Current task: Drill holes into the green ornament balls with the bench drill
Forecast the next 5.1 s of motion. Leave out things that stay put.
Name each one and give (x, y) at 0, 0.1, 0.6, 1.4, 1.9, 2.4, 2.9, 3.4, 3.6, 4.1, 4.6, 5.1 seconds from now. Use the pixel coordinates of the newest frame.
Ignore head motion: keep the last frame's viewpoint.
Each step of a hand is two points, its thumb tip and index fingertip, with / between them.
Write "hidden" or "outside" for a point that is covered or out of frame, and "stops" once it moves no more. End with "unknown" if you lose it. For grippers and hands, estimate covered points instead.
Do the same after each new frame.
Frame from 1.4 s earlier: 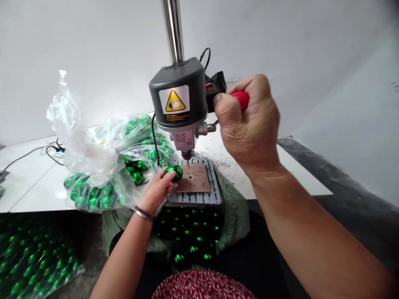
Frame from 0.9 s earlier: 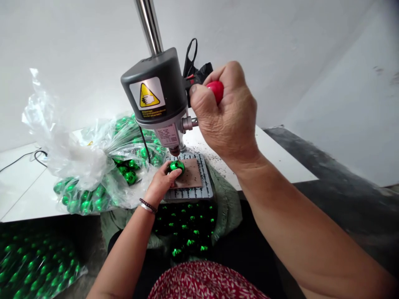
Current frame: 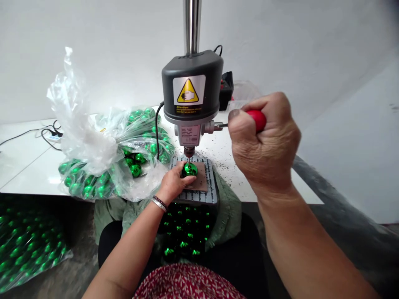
green ornament ball: hidden hidden hidden hidden hidden (140, 168) (168, 168) (182, 168) (187, 169) (190, 170) stops
drill feed lever with red knob: (255, 121) (254, 126) (248, 143) (254, 97) (258, 95) (258, 94) (255, 95) (255, 93) (255, 93) (257, 93) (255, 125) (249, 143)
left hand: (194, 177)/(188, 163) (194, 177)/(188, 163) (194, 177)/(188, 163) (192, 180)/(188, 167) (142, 171)/(147, 165) (143, 173)/(138, 162) (166, 166)/(168, 160) unknown
right hand: (234, 112)/(242, 118) (235, 119)/(240, 125) (234, 134)/(233, 138) (233, 96)/(239, 105) (240, 89)/(240, 92) (238, 87)/(238, 93) (236, 87)/(242, 94) (234, 83)/(245, 92) (236, 82)/(245, 91) (236, 86)/(246, 95) (235, 117)/(241, 122) (232, 135)/(236, 139)

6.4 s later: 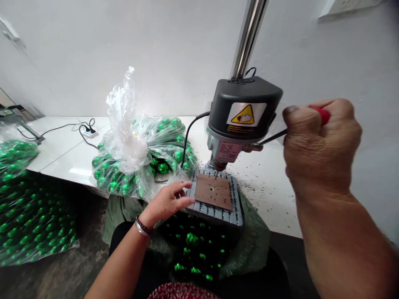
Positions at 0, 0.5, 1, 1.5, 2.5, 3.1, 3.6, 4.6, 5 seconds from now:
green ornament ball: hidden hidden (177, 175) (207, 183) (210, 181) (210, 179) (215, 184) stops
drill feed lever with red knob: (318, 116) (321, 118) (321, 116) (318, 116) (323, 117) (320, 114) (321, 116) (298, 176) (306, 169)
left hand: (189, 197)/(191, 185) (171, 169)/(167, 170) (177, 171)/(176, 169) (211, 189)/(208, 178) (216, 189)/(211, 175) (217, 184)/(214, 179) (221, 193)/(217, 178) (219, 195)/(217, 183) (219, 194)/(216, 183)
right hand: (288, 109)/(293, 115) (290, 108)/(292, 111) (297, 106)/(295, 115) (298, 103)/(306, 117) (302, 102)/(312, 118) (303, 102)/(316, 118) (302, 101)/(318, 116) (285, 164)/(283, 167) (285, 155)/(286, 159)

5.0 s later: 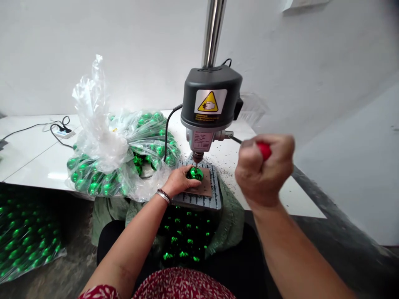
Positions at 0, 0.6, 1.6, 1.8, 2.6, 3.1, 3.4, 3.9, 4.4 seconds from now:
green ornament ball: hidden hidden (175, 174) (181, 173) (202, 172) (202, 172) (203, 170) (204, 171) (206, 172)
drill feed lever with red knob: (262, 150) (273, 102) (269, 103) (269, 101) (265, 101) (263, 102) (264, 99) stops
left hand: (199, 183)/(197, 173) (155, 171)/(159, 169) (169, 174)/(172, 168) (173, 170)/(176, 168) (193, 182)/(193, 167) (197, 177)/(191, 166) (196, 172)/(192, 168) (197, 172)/(192, 165) (199, 177)/(193, 164)
right hand: (245, 139)/(247, 143) (251, 96)/(252, 104) (251, 94)/(257, 103) (252, 94)/(259, 104) (249, 91)/(263, 103) (246, 94)/(264, 103) (251, 92)/(265, 102) (251, 92)/(265, 102) (254, 92)/(269, 103)

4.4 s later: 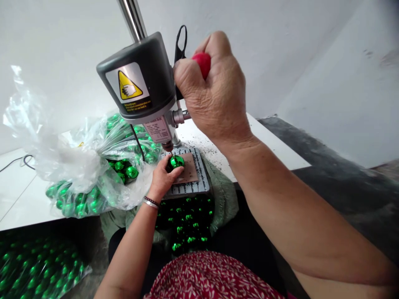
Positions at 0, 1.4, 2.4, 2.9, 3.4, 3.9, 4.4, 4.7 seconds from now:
green ornament ball: (176, 164) (158, 172) (143, 183) (145, 169) stops
drill feed lever with red knob: (201, 66) (214, 124) (201, 73) (210, 112) (194, 72) (187, 57) stops
left hand: (180, 167)/(173, 155) (183, 173)/(175, 159) (177, 176)/(174, 164) (173, 186)/(160, 173) (155, 192)/(148, 178) (149, 199)/(149, 186) (158, 201)/(155, 186) (162, 199)/(157, 183)
right hand: (176, 61)/(197, 69) (193, 121)/(198, 125) (175, 79)/(187, 86) (186, 105)/(194, 108) (165, 66)/(180, 82) (166, 95)/(163, 69) (169, 98)/(169, 74) (167, 95)/(171, 81)

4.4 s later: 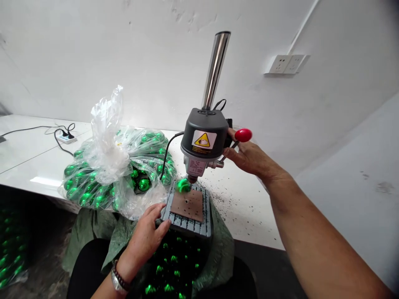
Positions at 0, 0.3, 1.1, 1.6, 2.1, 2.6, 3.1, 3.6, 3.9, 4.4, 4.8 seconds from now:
green ornament ball: (184, 186) (184, 186) (184, 186) (184, 186) (184, 186) (184, 186) (184, 186) (194, 207) (190, 206) (180, 246) (179, 248)
left hand: (166, 220)/(166, 205) (169, 221)/(168, 203) (163, 217)/(168, 202) (168, 215)/(167, 203) (167, 215)/(167, 203) (168, 220)/(166, 203) (170, 217)/(168, 201) (169, 218)/(167, 203) (170, 219)/(168, 205) (170, 220)/(169, 207) (155, 215)/(158, 204)
right hand: (219, 149)/(219, 131) (220, 147)/(217, 135) (231, 160)/(231, 144) (211, 203)/(209, 197) (211, 200)/(207, 196) (208, 199)/(209, 198) (208, 198)/(209, 197) (203, 199)/(202, 194) (187, 207)/(196, 194) (197, 259)/(198, 224) (194, 245)/(181, 233)

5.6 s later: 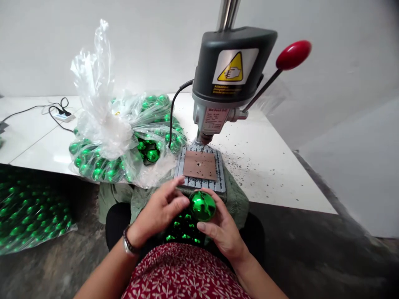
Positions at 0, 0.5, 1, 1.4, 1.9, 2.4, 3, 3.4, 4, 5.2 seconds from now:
green ornament ball: (203, 206) (165, 191) (159, 191) (166, 197) hidden hidden hidden hidden hidden hidden
green ornament ball: hidden hidden hidden hidden (152, 154) (164, 169) (192, 177) (192, 155) (199, 158) (201, 159)
left hand: (182, 194)/(181, 175) (169, 192)/(172, 179) (161, 190)/(167, 181) (175, 209)/(171, 180) (152, 157)/(150, 148) (164, 169)/(159, 154) (195, 181)/(194, 169) (196, 156)/(193, 154) (200, 165)/(197, 150) (205, 165)/(202, 153)
right hand: (198, 222)/(198, 191) (186, 218)/(188, 191) (186, 232)/(184, 229) (184, 232)/(183, 230) (187, 228)/(184, 228) (187, 215)/(183, 213) (201, 189)/(201, 173) (229, 188)/(221, 187) (234, 192)/(225, 192) (264, 118)/(254, 120)

